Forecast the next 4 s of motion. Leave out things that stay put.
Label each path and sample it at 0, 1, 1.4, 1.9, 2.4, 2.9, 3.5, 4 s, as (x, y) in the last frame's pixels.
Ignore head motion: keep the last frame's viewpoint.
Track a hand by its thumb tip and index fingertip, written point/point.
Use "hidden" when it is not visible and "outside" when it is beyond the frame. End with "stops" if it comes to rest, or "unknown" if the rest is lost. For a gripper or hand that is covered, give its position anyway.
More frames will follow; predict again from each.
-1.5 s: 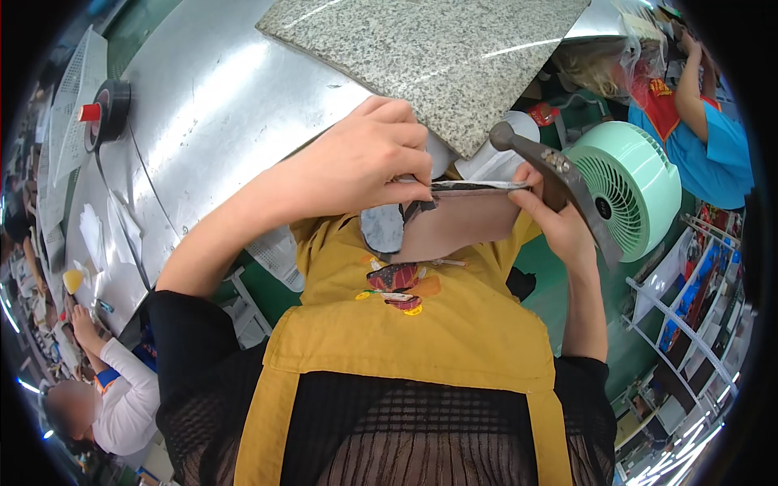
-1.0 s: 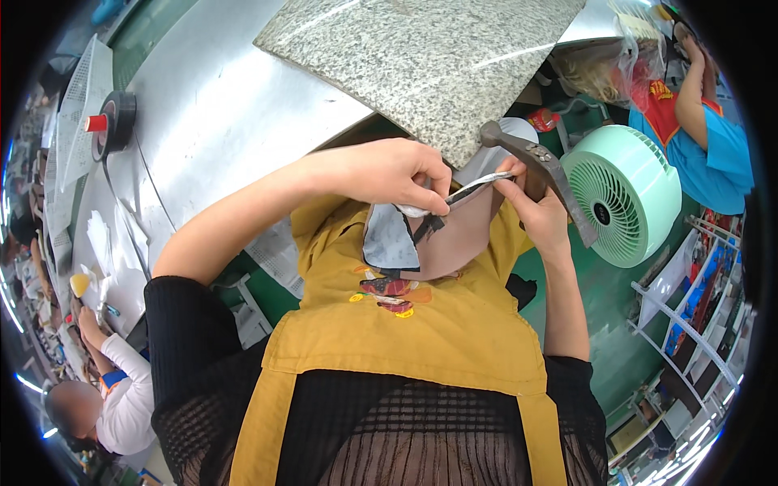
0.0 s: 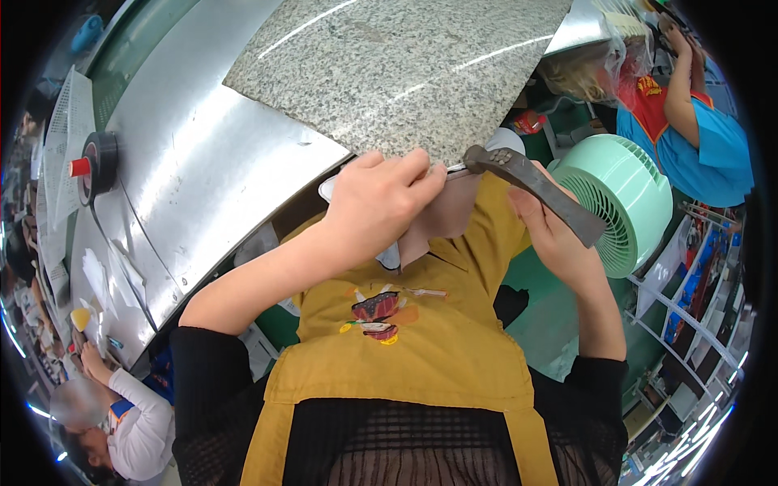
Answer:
metal cobbler's hammer: (535, 186) (510, 201) (512, 197) (514, 196) (494, 212) (498, 198) (544, 188) (523, 183)
pinkish-brown leather piece with grey lining: (432, 213) (429, 219) (432, 225) (432, 219) (423, 221) (423, 223) (421, 229) (427, 214)
left hand: (413, 190)/(437, 175) (411, 193)/(425, 176) (409, 200)/(425, 181) (401, 202)/(418, 184) (399, 200)/(416, 182) (397, 206)/(415, 187) (415, 194)/(422, 187) (407, 186)/(418, 179)
right hand: (509, 197)/(505, 171) (486, 207)/(480, 181) (486, 214)/(480, 179) (485, 212)/(477, 177) (474, 211)/(466, 185) (472, 210)/(466, 184) (517, 198)/(507, 177) (501, 198)/(492, 173)

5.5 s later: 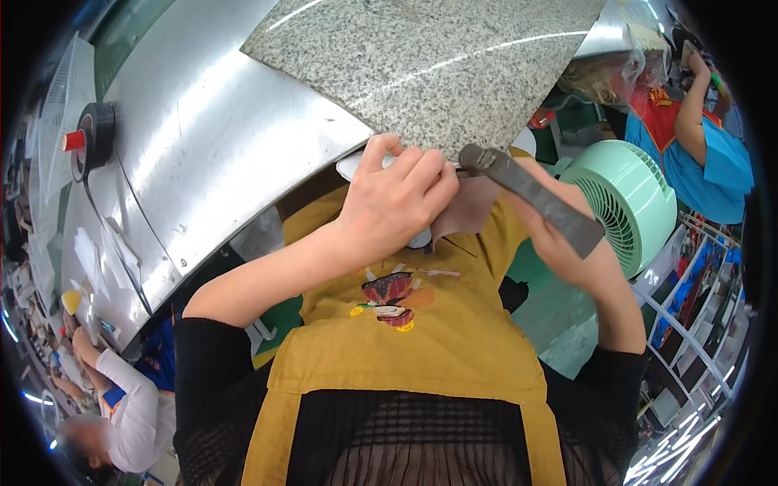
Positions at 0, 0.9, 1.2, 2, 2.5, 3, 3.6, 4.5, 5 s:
metal cobbler's hammer: (531, 192) (521, 200) (514, 205) (512, 203) (509, 199) (514, 189) (514, 194) (556, 169) (524, 170)
pinkish-brown leather piece with grey lining: (452, 209) (446, 208) (446, 210) (442, 211) (441, 204) (446, 198) (454, 198) (457, 191) (452, 191)
left hand: (432, 184)/(438, 175) (418, 188)/(437, 173) (419, 187)/(436, 174) (420, 184)/(429, 175) (434, 226)/(433, 184) (418, 221)/(439, 195) (430, 220)/(448, 193) stops
right hand: (521, 199)/(503, 167) (511, 195)/(496, 172) (504, 212)/(481, 175) (498, 214)/(483, 174) (491, 215)/(479, 174) (494, 205)/(479, 170) (490, 210)/(473, 175) (507, 194)/(497, 164) (494, 189)/(483, 168)

